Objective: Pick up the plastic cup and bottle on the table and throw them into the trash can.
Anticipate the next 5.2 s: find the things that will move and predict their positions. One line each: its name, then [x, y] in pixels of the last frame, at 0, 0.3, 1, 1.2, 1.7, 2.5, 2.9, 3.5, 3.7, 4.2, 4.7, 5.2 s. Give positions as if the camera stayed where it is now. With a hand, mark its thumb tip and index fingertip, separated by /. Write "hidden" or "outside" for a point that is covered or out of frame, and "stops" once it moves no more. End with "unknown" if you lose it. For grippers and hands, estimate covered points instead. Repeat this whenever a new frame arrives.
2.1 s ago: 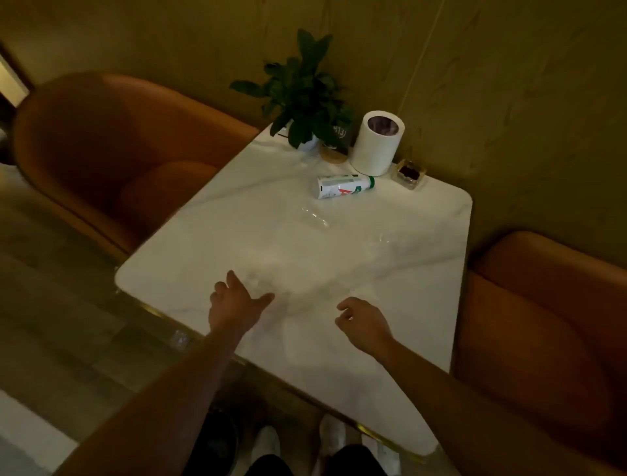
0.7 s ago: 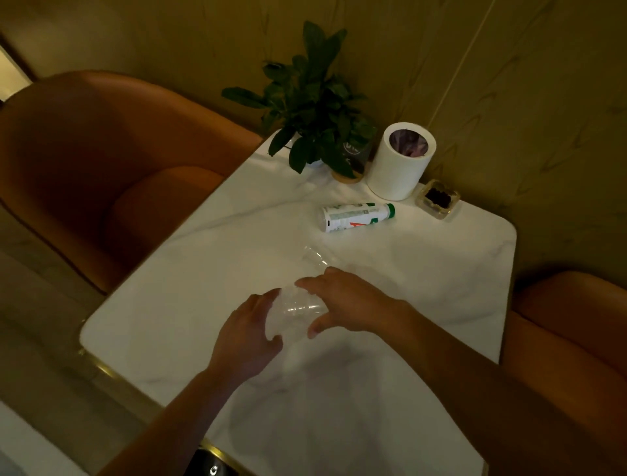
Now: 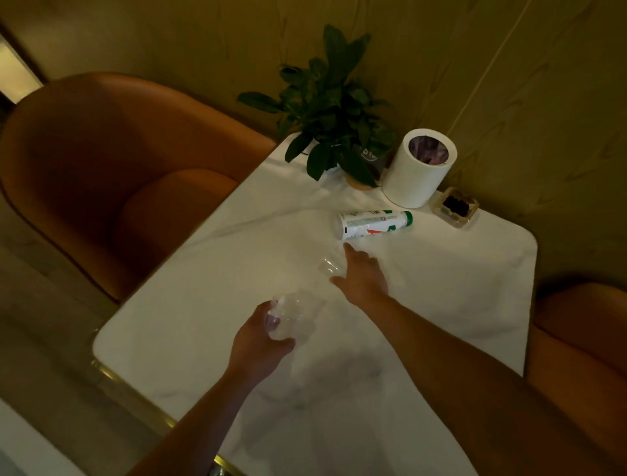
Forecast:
clear plastic cup: [280, 318] [284, 315] [303, 321] [306, 322] [287, 305] [267, 306] [225, 367] outside outside outside outside outside
clear plastic cup: [332, 266] [339, 277] [319, 298] [316, 306] hidden hidden hidden hidden hidden hidden hidden hidden
white bottle with green cap: [375, 223] [375, 223] [375, 223] [375, 223] [375, 223] [369, 265] [333, 339] outside outside outside outside outside
left hand: [295, 343]/[280, 306] [297, 340]/[283, 300] [313, 343]/[303, 297] [315, 346]/[307, 299] [303, 329]/[289, 292] [284, 328]/[266, 299] [246, 390]/[221, 354] outside outside outside outside outside
right hand: [332, 279]/[348, 248] [326, 281]/[352, 253] [316, 331]/[327, 292] [323, 310]/[336, 275] [338, 256]/[350, 238] [363, 279]/[375, 253] [315, 349]/[332, 318] outside outside outside outside outside

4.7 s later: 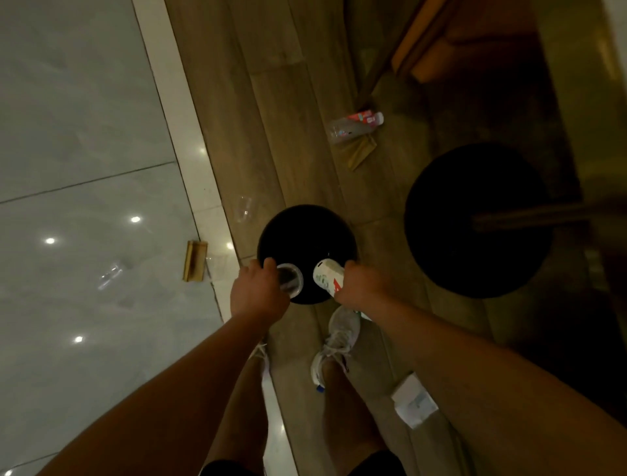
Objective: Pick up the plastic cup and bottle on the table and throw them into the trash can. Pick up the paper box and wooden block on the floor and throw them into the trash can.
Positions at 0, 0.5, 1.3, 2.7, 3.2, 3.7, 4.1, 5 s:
clear plastic cup: [288, 281] [292, 266] [303, 242] hidden hidden hidden hidden hidden
white bottle with green cap: [342, 288] [328, 280] [305, 252] stops
white paper box: [414, 400] [414, 400] [414, 400] [414, 400] [414, 400] [414, 400] [409, 403] [406, 410]
small yellow wooden block: hidden hidden hidden [468, 386] [468, 386] [468, 386] [461, 376] [458, 372]
left hand: [282, 293]/[272, 271] [293, 286]/[283, 260] [291, 323]/[286, 301] outside outside [442, 396]/[451, 383] [444, 375]/[460, 366] [446, 370]/[465, 361]
right hand: [335, 295]/[349, 270] [316, 282]/[335, 265] [343, 326]/[348, 321] outside outside [420, 419]/[446, 407] [409, 402]/[429, 386] [407, 408]/[427, 391]

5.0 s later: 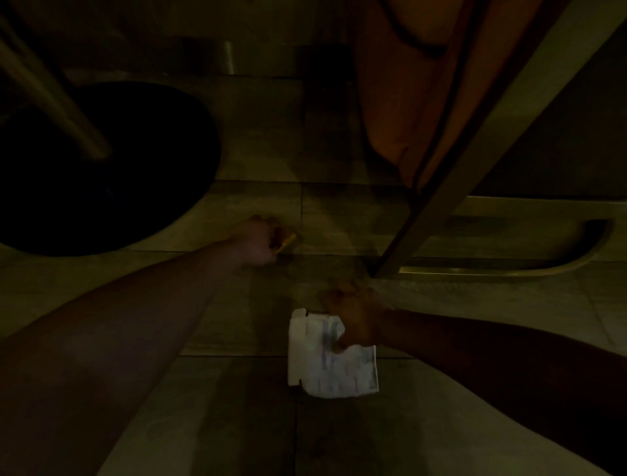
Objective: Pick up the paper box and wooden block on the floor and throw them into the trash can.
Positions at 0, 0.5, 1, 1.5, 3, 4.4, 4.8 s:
white paper box: [331, 355] [336, 347] [334, 381] outside hidden outside outside
small yellow wooden block: [283, 241] [278, 242] [268, 289] [177, 413] hidden hidden hidden
left hand: [280, 260]/[278, 226] [269, 257]/[270, 221] [265, 309]/[258, 275] outside/[174, 393] unknown
right hand: [334, 350]/[322, 301] [339, 333]/[342, 308] [336, 374]/[339, 336] outside/[435, 449] unknown

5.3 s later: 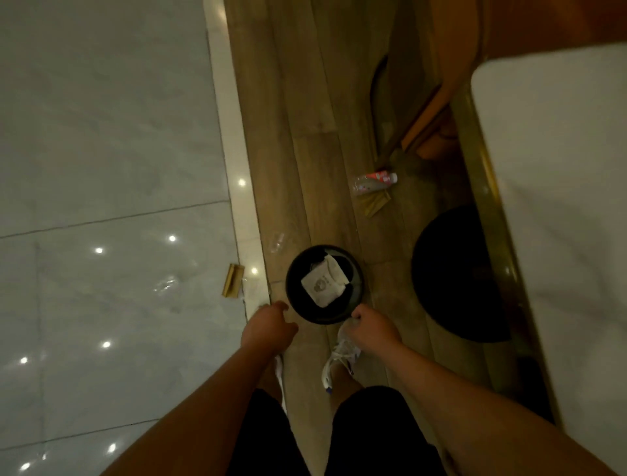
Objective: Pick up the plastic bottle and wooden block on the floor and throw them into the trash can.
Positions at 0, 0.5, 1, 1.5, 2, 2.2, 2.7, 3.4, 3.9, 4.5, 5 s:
clear bottle with red label: [374, 183] [374, 183] [374, 183] [374, 183] [374, 183] [374, 183] [374, 183] [379, 189] [369, 200] [353, 198] [318, 143]
brown wooden block: [376, 203] [376, 203] [376, 203] [376, 203] [376, 203] [376, 203] [376, 203] [381, 206] [380, 215] [355, 220] [302, 180]
left hand: [294, 323]/[284, 304] [171, 348]/[175, 319] [121, 186]/[126, 167] [229, 18]/[238, 18] [312, 24]/[321, 35] [324, 63]/[333, 72] [356, 169]/[368, 167] [366, 196]/[378, 178] [357, 196]/[374, 186] [350, 187]/[363, 184] [319, 118]/[334, 120]
right hand: [348, 324]/[353, 325] [307, 309]/[319, 305] [263, 187]/[283, 191] [312, 106]/[323, 129] [336, 107]/[336, 121] [331, 125]/[333, 138] [354, 187]/[360, 194] [367, 202]/[379, 209] [371, 212]/[377, 214] [352, 208]/[352, 212] [294, 162]/[292, 159]

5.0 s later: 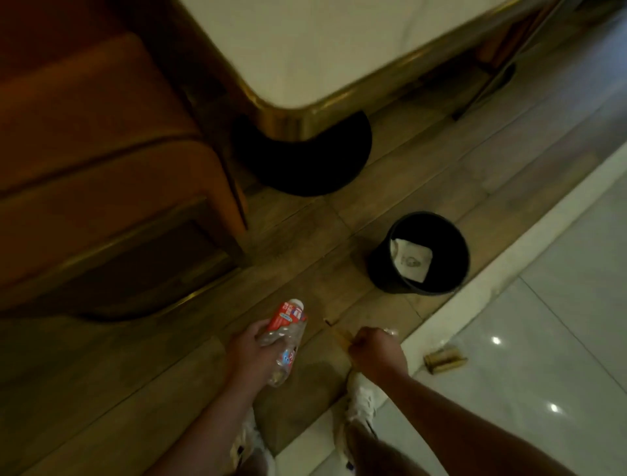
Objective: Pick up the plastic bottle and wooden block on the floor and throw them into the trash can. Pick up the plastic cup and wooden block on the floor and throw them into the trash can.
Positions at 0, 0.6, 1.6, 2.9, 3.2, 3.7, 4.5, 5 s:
clear bottle with red label: [283, 341] [276, 394] [396, 261] [409, 254] stops
brown wooden block: [340, 335] [387, 380] [476, 292] [415, 272] [415, 272] [415, 272] hidden hidden
clear plastic cup: [381, 331] [381, 331] [381, 331] [381, 331] [381, 331] [381, 331] [381, 331] [394, 331]
clear plastic cup: hidden [498, 433] [498, 433] [498, 433] [498, 433] [498, 433] [498, 433] [489, 419]
left hand: [286, 347]/[276, 325] [285, 446]/[265, 397] [468, 224]/[446, 203] [449, 243]/[443, 229] [458, 256]/[451, 239] [436, 332]/[436, 315] [393, 351]/[403, 329] [395, 341]/[408, 323]
right hand: [355, 349]/[354, 354] [441, 453]/[442, 464] [552, 258]/[558, 279] [485, 269]/[488, 271] [494, 287]/[496, 287] [487, 407]/[485, 404] [472, 429]/[478, 417] [486, 426]/[498, 409]

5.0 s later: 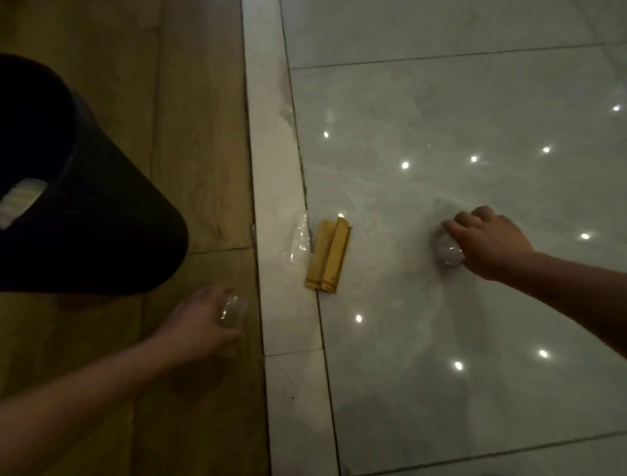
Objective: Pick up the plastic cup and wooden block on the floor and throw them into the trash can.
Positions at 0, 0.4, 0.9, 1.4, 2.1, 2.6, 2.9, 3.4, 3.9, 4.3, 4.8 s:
clear plastic cup: [229, 316] [265, 284] [267, 266] [248, 235] [230, 248] [262, 230] [254, 232] [252, 242] [242, 240] [250, 239] [246, 316]
clear plastic cup: [450, 247] [338, 237] [311, 231] [263, 224] [240, 240] [272, 223] hidden hidden hidden hidden hidden
clear plastic cup: [299, 238] [299, 238] hidden hidden [288, 207] [316, 207] [281, 221] hidden hidden hidden hidden
grooved golden wooden block: [328, 255] [328, 255] [328, 255] [328, 255] [328, 255] [328, 255] [328, 255] [326, 263] [333, 246] [342, 232] [374, 291]
left hand: [243, 328]/[236, 281] [285, 296]/[280, 248] [280, 260]/[266, 212] [263, 244]/[245, 202] [244, 253]/[227, 218] [278, 234]/[257, 198] [271, 231]/[255, 197] [264, 244]/[250, 213] [254, 244]/[238, 212] [251, 238]/[242, 210] [249, 343]/[228, 287]
right hand: [457, 258]/[443, 224] [316, 243]/[320, 216] [301, 224]/[298, 215] [294, 193]/[290, 196] [272, 227]/[279, 189] [302, 190]/[324, 180] [299, 190]/[291, 202] [349, 256]/[317, 237] [346, 255]/[343, 249] [355, 241]/[346, 219] [399, 315]/[389, 282]

